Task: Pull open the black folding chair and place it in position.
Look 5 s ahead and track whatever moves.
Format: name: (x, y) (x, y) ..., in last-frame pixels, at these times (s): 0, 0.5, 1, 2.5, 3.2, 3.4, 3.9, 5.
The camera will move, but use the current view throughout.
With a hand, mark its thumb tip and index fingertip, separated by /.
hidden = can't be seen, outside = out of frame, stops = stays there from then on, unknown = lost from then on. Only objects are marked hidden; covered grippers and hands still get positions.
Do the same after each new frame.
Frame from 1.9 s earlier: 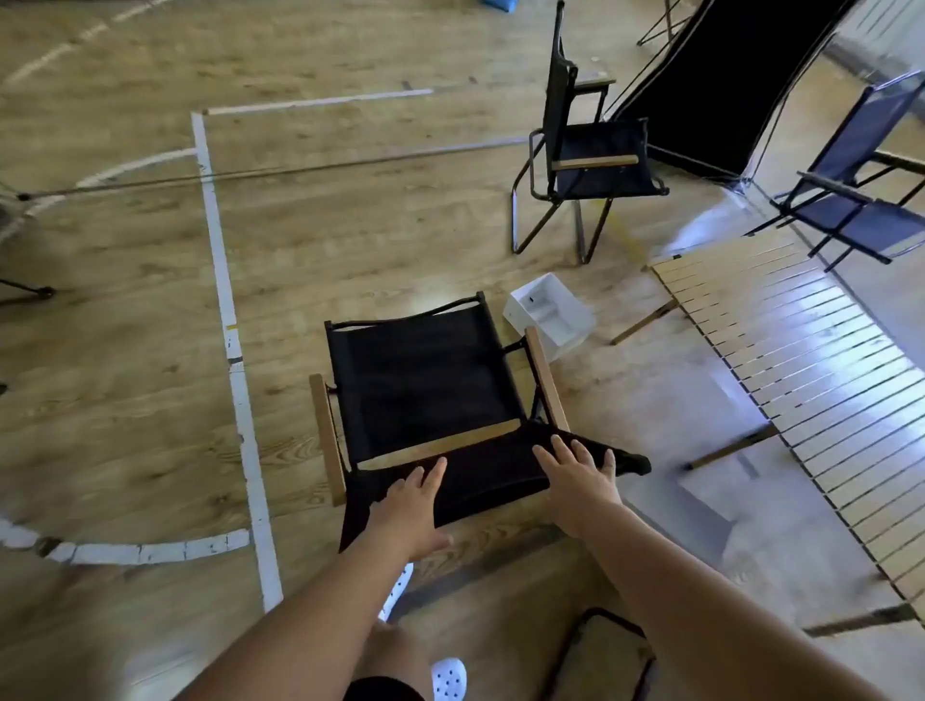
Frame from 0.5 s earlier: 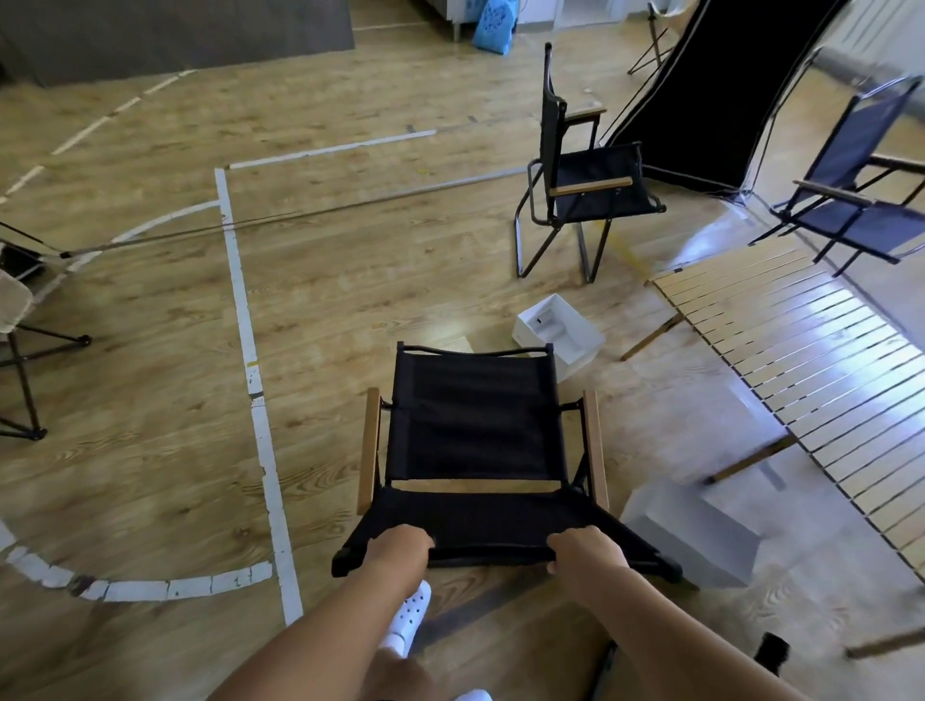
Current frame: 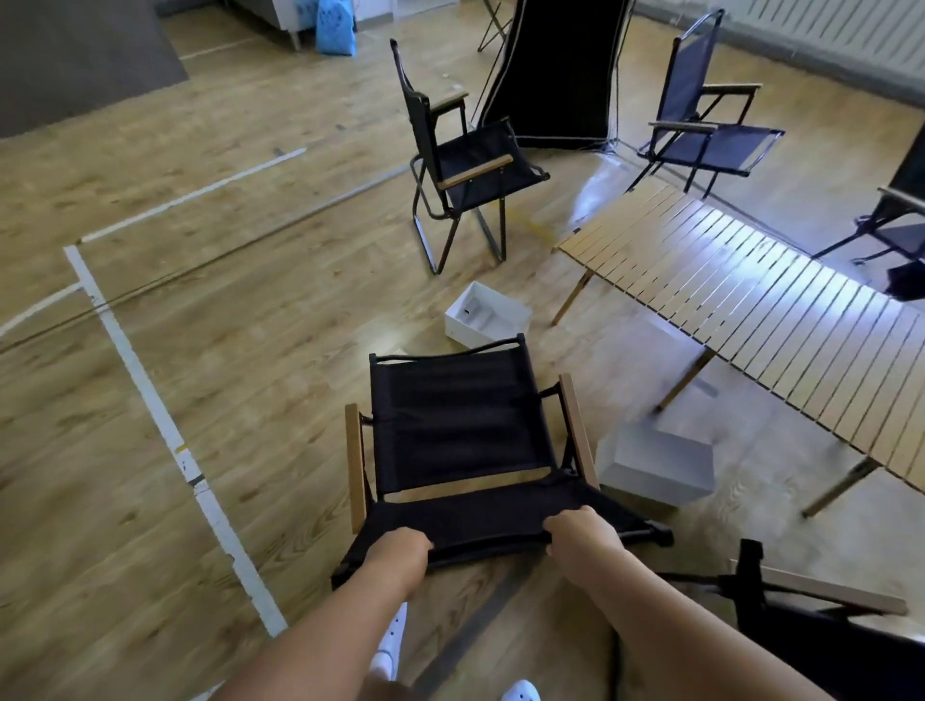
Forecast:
black folding chair with wooden armrests: (465, 455) (472, 413) (489, 399) (514, 319) (500, 332) (496, 334) (485, 328) (502, 334)
left hand: (403, 570)/(425, 544) (378, 486)/(401, 485) (385, 437)/(415, 435) (427, 322)/(440, 338) (432, 384)/(443, 377) (434, 382)/(444, 370) (416, 347)/(418, 338) (385, 313)/(403, 326)
right hand: (553, 546)/(545, 526) (518, 524)/(517, 514) (520, 512)/(516, 500) (515, 396)/(519, 397) (486, 426)/(492, 420) (478, 428)/(494, 417) (468, 402)/(487, 404) (568, 470)/(570, 455)

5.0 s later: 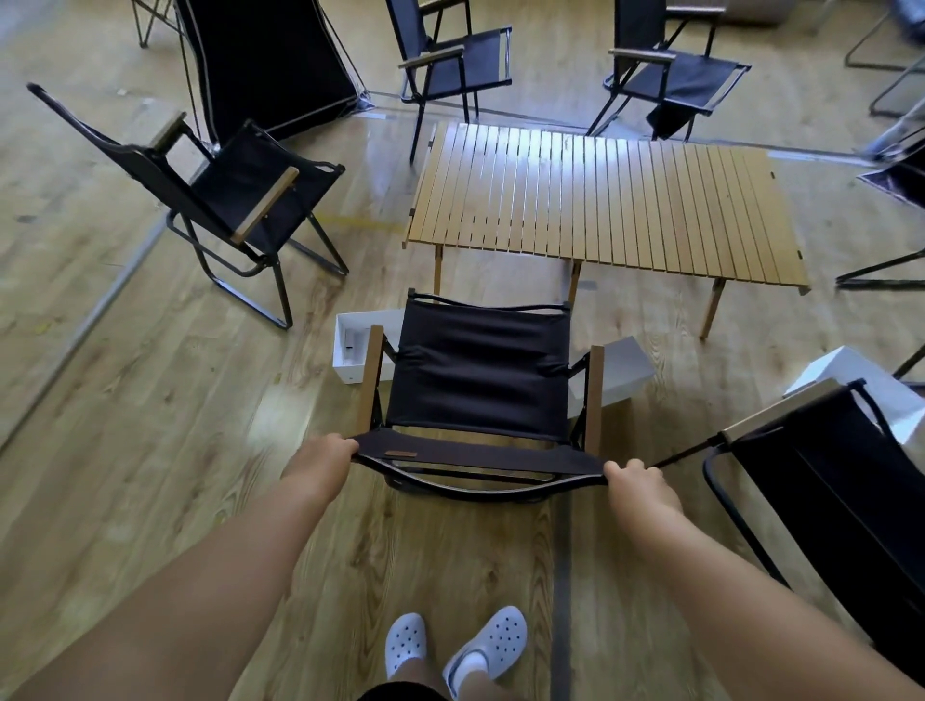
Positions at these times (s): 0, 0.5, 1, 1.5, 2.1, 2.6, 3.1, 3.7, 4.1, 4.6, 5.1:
black folding chair with wooden armrests: (480, 402) (480, 400) (480, 401) (481, 401) (485, 387) (492, 358) (493, 351) (491, 341) stops
left hand: (324, 460)/(352, 454) (343, 455)/(349, 455) (342, 446)/(335, 452) (337, 446)/(338, 453) (349, 425)/(348, 427) (371, 377)/(370, 379) (379, 365)/(377, 366) (438, 370)/(430, 402) (542, 396)/(537, 434) (782, 517)/(743, 544) (886, 539)/(832, 564)
right hand: (629, 489)/(613, 468) (624, 489)/(618, 473) (619, 472)/(619, 490) (618, 468)/(609, 472) (621, 450)/(618, 452) (622, 404)/(618, 407) (623, 387)/(613, 399) (659, 405)/(660, 438) (806, 494)/(784, 527) outside outside

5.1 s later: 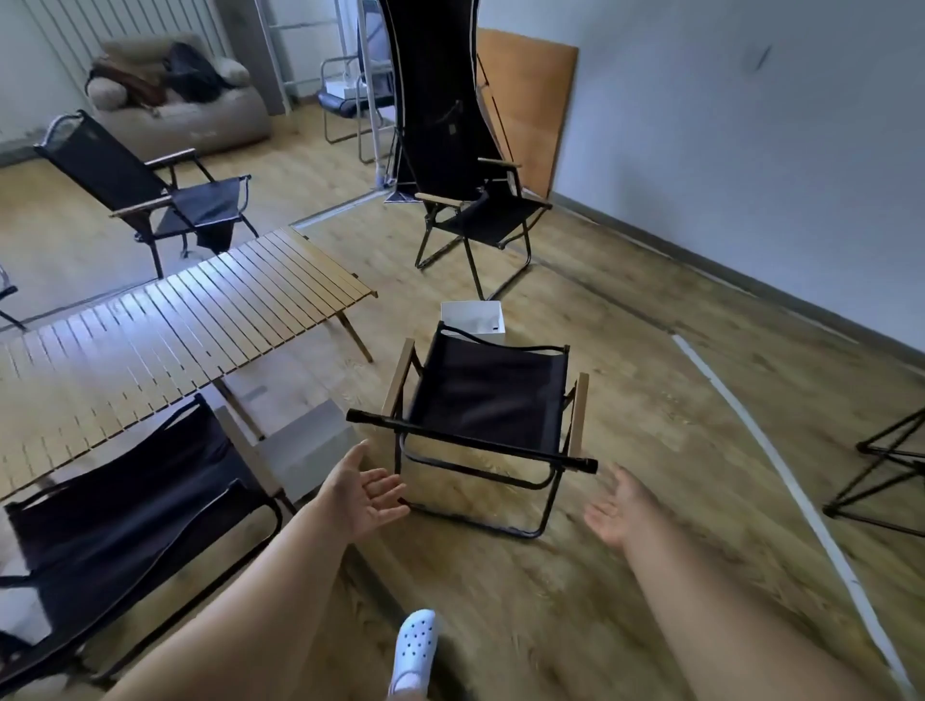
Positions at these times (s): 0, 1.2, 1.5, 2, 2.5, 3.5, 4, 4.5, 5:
black folding chair with wooden armrests: (484, 412) (487, 421) (484, 414) (444, 416) (432, 407) (439, 371) (464, 344) (466, 360) (466, 360)
left hand: (373, 442)/(390, 475) (369, 416)/(367, 417) (376, 427)/(375, 430) (389, 477)/(397, 470) (387, 466)/(393, 460) (436, 394)/(437, 393) (484, 344)/(485, 341) (444, 336)/(442, 352) (329, 363)/(339, 370)
right hand: (602, 458)/(603, 489) (590, 436)/(581, 446) (597, 429)/(589, 424) (580, 377)/(575, 385) (562, 353)/(556, 358) (563, 293)/(556, 296) (581, 261)/(578, 263) (524, 291)/(543, 320) (398, 300)/(404, 323)

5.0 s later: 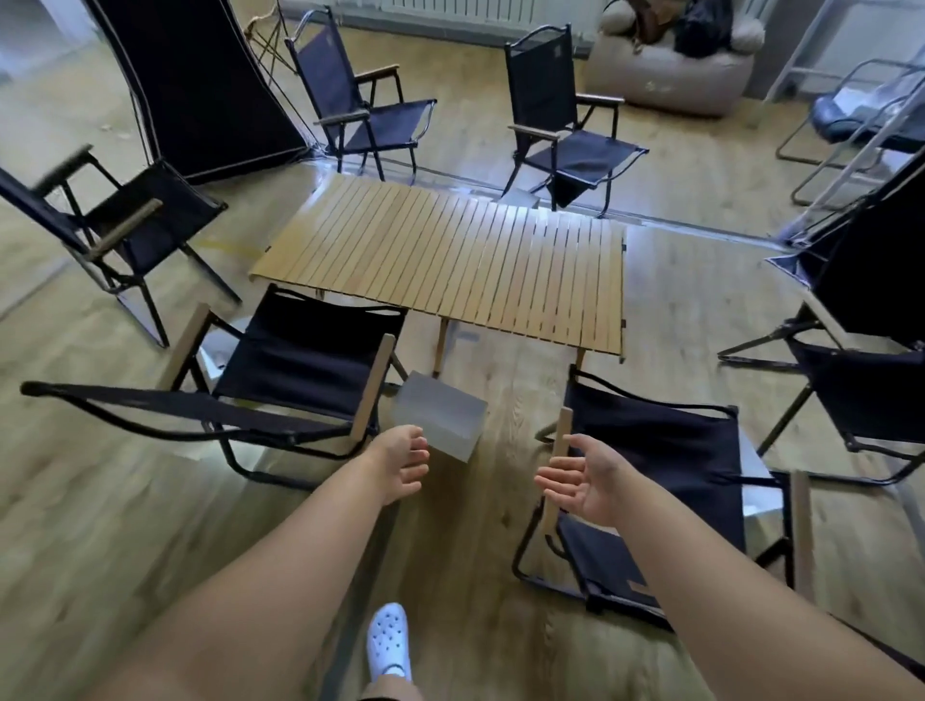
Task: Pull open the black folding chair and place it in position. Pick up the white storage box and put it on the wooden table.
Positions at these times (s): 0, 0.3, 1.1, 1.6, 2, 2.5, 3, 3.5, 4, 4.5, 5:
white storage box: (439, 415) (439, 415) (439, 415) (439, 415) (439, 415) (447, 415) (460, 412) (465, 408) (474, 366) (489, 276) (478, 178)
left hand: (420, 434)/(429, 444) (374, 380)/(385, 393) (440, 325)/(440, 330) (459, 353)/(459, 353) (452, 385)/(454, 372) (445, 398)/(434, 373) (443, 367)/(432, 374) (434, 375)/(437, 381) (442, 320)/(447, 349) (444, 236)/(462, 275) (428, 184)/(447, 208)
right hand: (560, 441)/(547, 466) (486, 401)/(477, 422) (489, 330)/(493, 345) (476, 359)/(484, 365) (464, 391)/(477, 384) (458, 402)/(478, 410) (491, 393)/(494, 413) (506, 384)/(494, 402) (519, 338)/(510, 361) (541, 234)/(536, 270) (534, 148)/(531, 140)

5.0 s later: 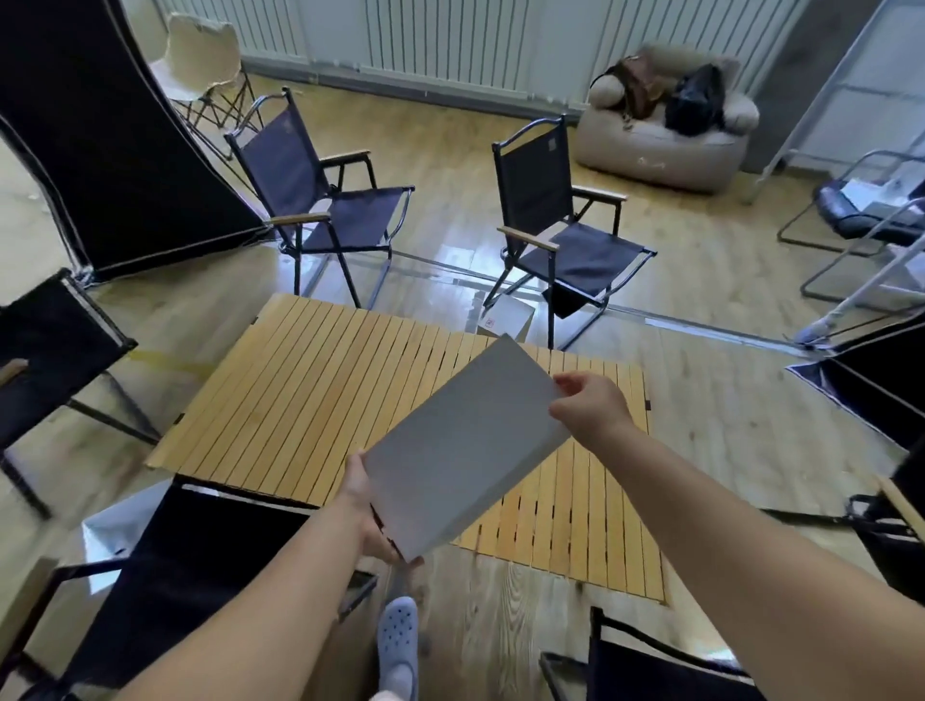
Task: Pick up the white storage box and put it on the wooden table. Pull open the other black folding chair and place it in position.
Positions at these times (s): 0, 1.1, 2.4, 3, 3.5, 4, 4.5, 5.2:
white storage box: (462, 448) (424, 344) (294, 356) (294, 357) (290, 357) stops
left hand: (380, 456)/(412, 485) (346, 362)/(355, 363) (218, 372)/(221, 373) (240, 381)/(207, 371) (251, 378)/(233, 368) (254, 471)/(250, 458) outside/(364, 669) outside
right hand: (555, 412)/(547, 384) (397, 254)/(402, 248) (298, 382)/(292, 386) (287, 387)/(285, 384) (305, 375)/(308, 362) (376, 436)/(386, 407) outside/(528, 677) outside

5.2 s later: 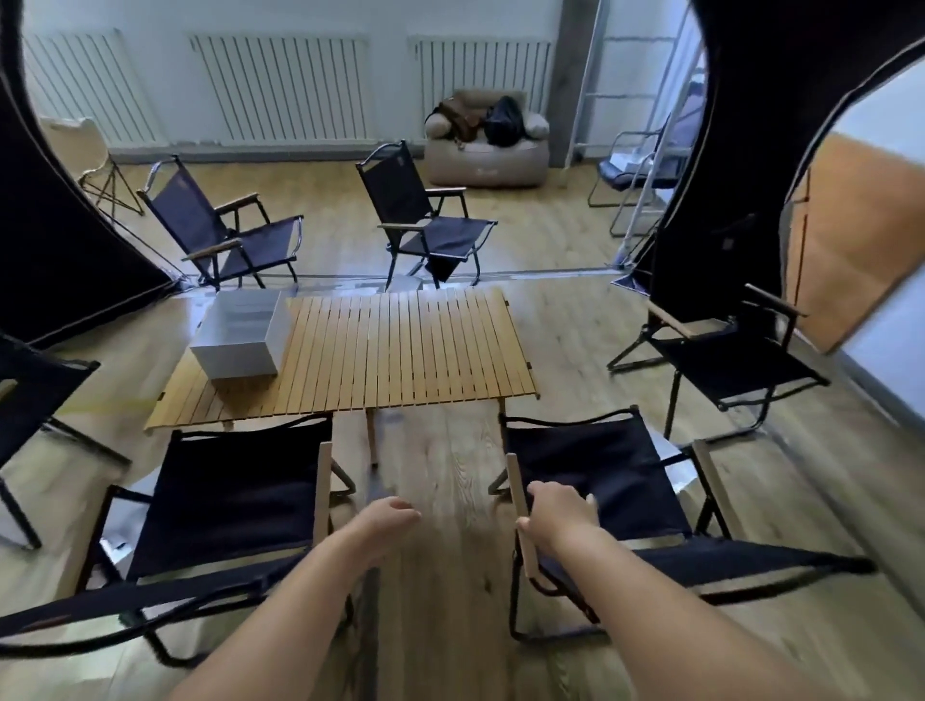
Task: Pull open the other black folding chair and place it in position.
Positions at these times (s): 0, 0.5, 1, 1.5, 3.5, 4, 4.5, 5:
black folding chair with wooden armrests: (622, 506) (622, 506) (642, 517) (650, 511) (520, 514) (488, 493) (479, 482) (496, 476)
left hand: (420, 517)/(421, 515) (641, 601)/(621, 594) (659, 581)/(638, 577) (640, 582)/(617, 592) (429, 617)/(419, 617) (381, 572)/(373, 578) (370, 563)/(360, 567) (400, 492)/(382, 495)
right hand: (518, 512)/(527, 498) (812, 591)/(810, 570) (827, 575)/(823, 556) (844, 562)/(826, 554) (666, 555)/(659, 560) unknown

